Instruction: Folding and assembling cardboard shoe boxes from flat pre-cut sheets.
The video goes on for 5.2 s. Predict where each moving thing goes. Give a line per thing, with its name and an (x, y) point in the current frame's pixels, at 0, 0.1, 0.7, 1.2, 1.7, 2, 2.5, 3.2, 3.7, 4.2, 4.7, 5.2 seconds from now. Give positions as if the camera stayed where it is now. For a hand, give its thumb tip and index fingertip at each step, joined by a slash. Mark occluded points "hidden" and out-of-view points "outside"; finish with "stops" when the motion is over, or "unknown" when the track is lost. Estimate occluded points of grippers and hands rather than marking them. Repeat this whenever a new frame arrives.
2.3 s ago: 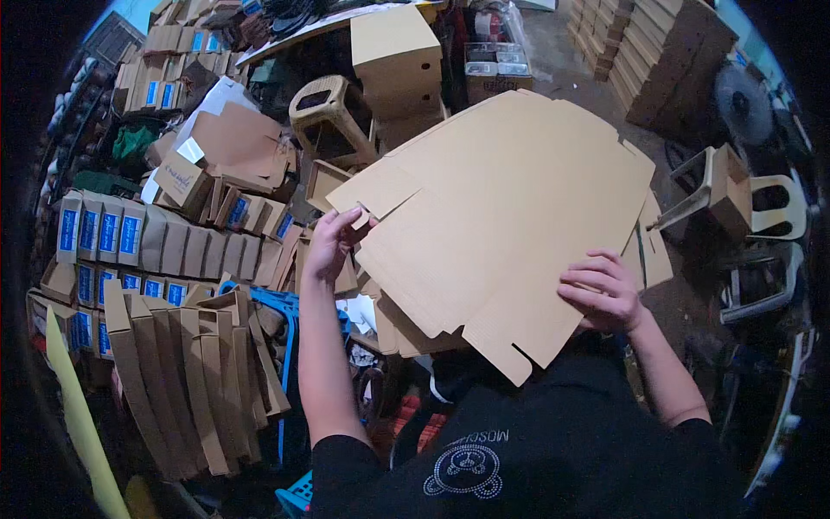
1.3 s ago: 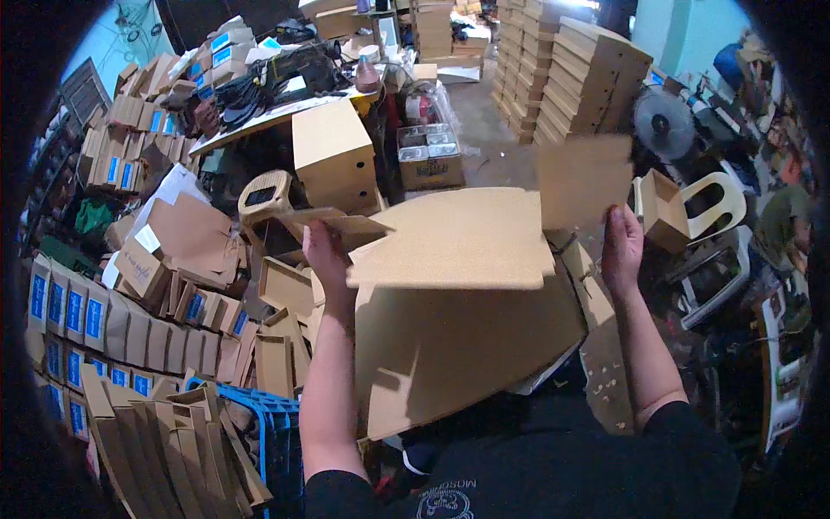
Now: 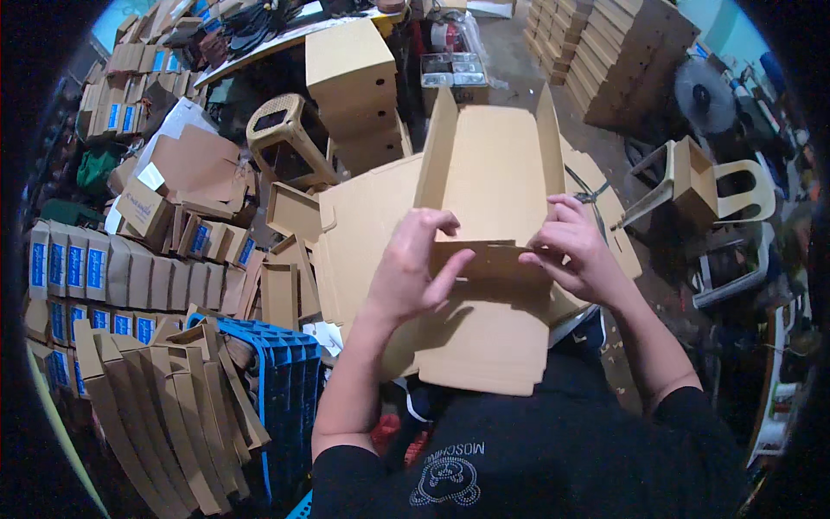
brown cardboard shoe box blank: (490, 214) (486, 213) (489, 217) (490, 214) (488, 216) (487, 213) (483, 213) (483, 214) (484, 210) (462, 209) (509, 203) (415, 210)
left hand: (465, 248)/(455, 233) (459, 246)/(451, 235) (455, 248)/(444, 221) (444, 263)/(464, 222) (442, 259)/(460, 227) (439, 259)/(458, 230) (428, 262)/(435, 242) (395, 237)/(401, 217) (410, 300)/(390, 241) (302, 275)/(343, 243) (359, 277)/(348, 262) (292, 266)/(287, 250)
right hand: (526, 263)/(535, 252) (527, 261)/(534, 250) (532, 261)/(525, 240) (533, 270)/(521, 235) (535, 272)/(514, 231) (535, 275)/(510, 231) (542, 267)/(519, 236) (641, 198)/(626, 226) (543, 263)/(558, 247) (447, 306)/(461, 287) (420, 364)/(401, 344) (664, 182)/(688, 132)

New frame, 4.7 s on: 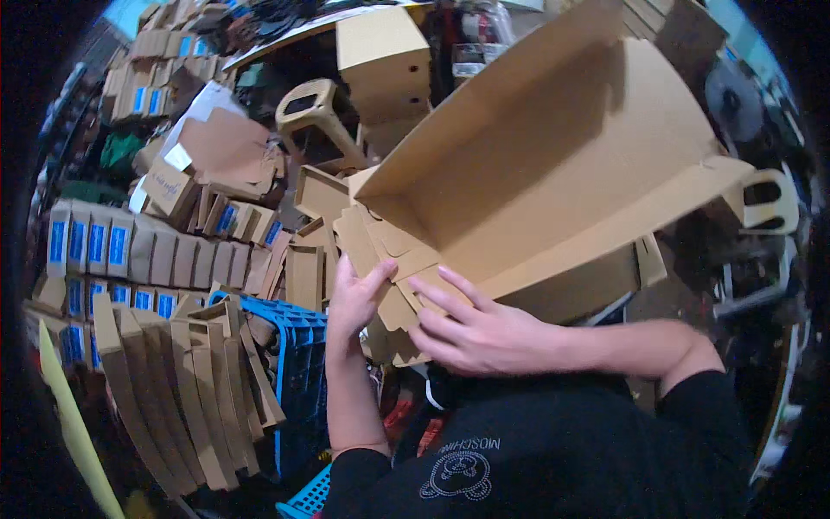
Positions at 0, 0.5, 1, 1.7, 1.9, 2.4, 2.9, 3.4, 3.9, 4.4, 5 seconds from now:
brown cardboard shoe box blank: (545, 195) (450, 195) (460, 206) (455, 216) (445, 215) (451, 223) (448, 214) (453, 224) (452, 224) (451, 229) (451, 236)
left hand: (390, 257)/(379, 242) (323, 242)/(318, 227) (333, 232)/(334, 224) (327, 226)/(322, 212) (321, 225)/(321, 210) (339, 222)/(289, 199) (286, 216)/(296, 175) (309, 192)/(293, 179) (306, 210)/(303, 183) (312, 212)/(292, 195) (311, 211)/(298, 201)
right hand: (445, 349)/(428, 327) (697, 186)/(721, 139) (635, 126)/(579, 20) (434, 212)/(376, 152) (370, 211)/(310, 166) (360, 209)/(314, 189) (336, 185)/(307, 165) (333, 195)/(304, 172) (336, 194)/(309, 170) (333, 198)/(310, 172) (326, 215)/(305, 189)

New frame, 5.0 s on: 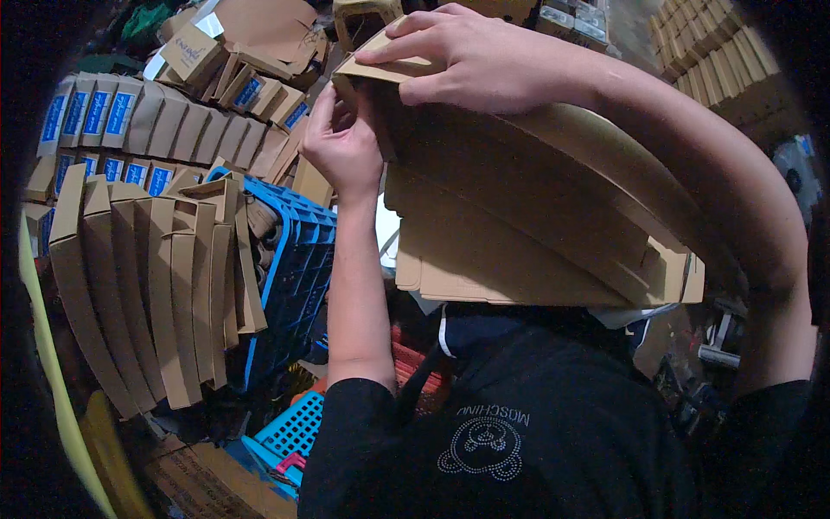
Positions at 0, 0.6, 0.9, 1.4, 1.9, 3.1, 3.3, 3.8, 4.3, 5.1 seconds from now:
brown cardboard shoe box blank: (519, 169) (523, 170) (525, 169) (523, 171) (522, 170) (520, 170) (524, 175) (524, 170) (530, 167) (555, 141)
left hand: (364, 89)/(351, 76) (366, 87)/(349, 74) (383, 95)/(359, 66) (392, 131)/(360, 90) (388, 125)/(362, 87) (386, 125)/(377, 99) (388, 122)/(381, 105) (385, 82)/(377, 61) (386, 60)/(381, 50) (376, 67)/(374, 57)
right hand: (400, 90)/(372, 57) (418, 91)/(381, 55) (428, 72)/(382, 39) (418, 75)/(392, 38) (420, 79)/(390, 38) (428, 80)/(395, 32) (418, 77)/(393, 38) (453, 58)/(407, 24) (454, 70)/(407, 30) outside

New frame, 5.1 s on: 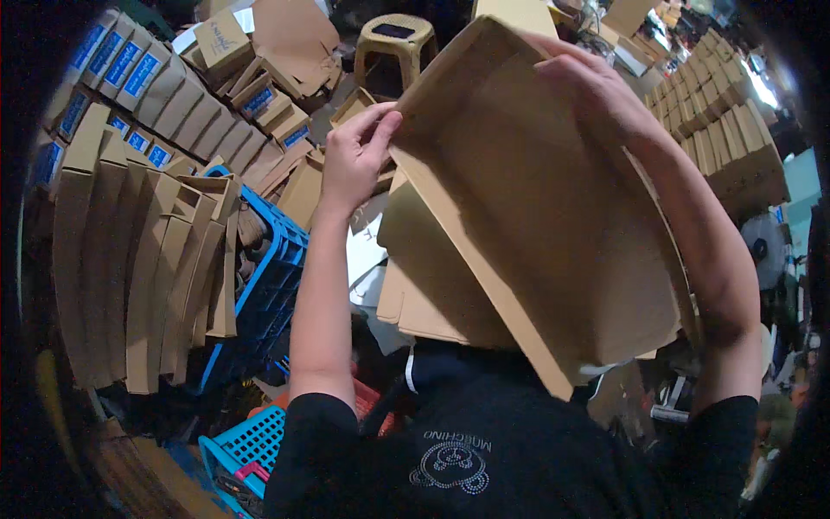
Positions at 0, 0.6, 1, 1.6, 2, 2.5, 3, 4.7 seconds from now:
brown cardboard shoe box blank: (538, 208) (521, 237) (507, 238) (507, 247) (502, 246) (519, 249) (537, 243) (479, 210)
left hand: (397, 114)/(396, 104) (405, 135)/(398, 126) (426, 116)/(408, 114) (467, 92)/(461, 89) (447, 107)/(445, 94) (399, 92)/(397, 90) (534, 376)/(544, 338) (456, 269)/(475, 245)
right hand: (540, 60)/(514, 49) (567, 209)/(563, 155) (568, 206)/(556, 159) (567, 210)/(551, 163) (569, 208)/(560, 160) (610, 227)/(621, 174) (625, 266)/(629, 239) (592, 273)/(584, 256)

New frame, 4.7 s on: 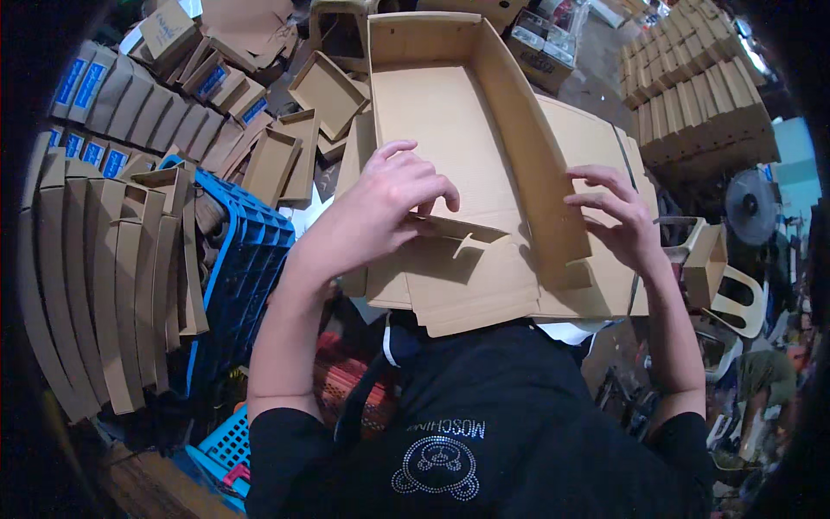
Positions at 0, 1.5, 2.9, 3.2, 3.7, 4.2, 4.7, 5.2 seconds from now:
brown cardboard shoe box blank: (447, 162) (457, 156) (472, 165) (468, 163) (466, 155) (466, 159) (459, 151) (461, 147)
left hand: (427, 231)/(444, 202) (410, 237)/(443, 217) (402, 241)/(430, 236) (400, 244)/(433, 240) (402, 245)/(432, 240) (393, 251)/(423, 251) (386, 256)/(416, 255) (392, 256)/(423, 253)
right hand: (579, 226)/(569, 208) (591, 195)/(575, 176) (573, 245)/(561, 225) (566, 251)/(554, 225) (562, 258)/(581, 229) (518, 239)/(524, 208) (445, 209)/(438, 184) (432, 211)/(438, 201)

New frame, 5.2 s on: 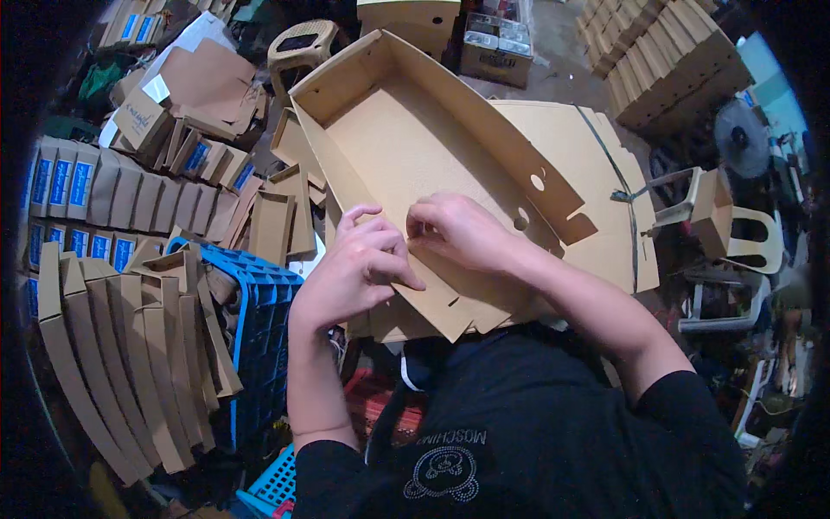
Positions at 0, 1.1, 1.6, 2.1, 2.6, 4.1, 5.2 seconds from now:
brown cardboard shoe box blank: (428, 175) (432, 181) (434, 176) (433, 176) (433, 175) (433, 175) (409, 189)
left hand: (388, 292)/(414, 284) (401, 279)/(422, 272) (400, 286)/(426, 278) (401, 285)/(426, 275) (416, 262)/(429, 228) (442, 279)/(428, 252) (398, 217)/(365, 229)
right hand: (418, 241)/(420, 231) (561, 154)/(548, 141) (556, 147)/(547, 134) (602, 124)/(600, 105) (581, 188)/(582, 142) (613, 120)/(618, 92) (494, 227)/(521, 215)

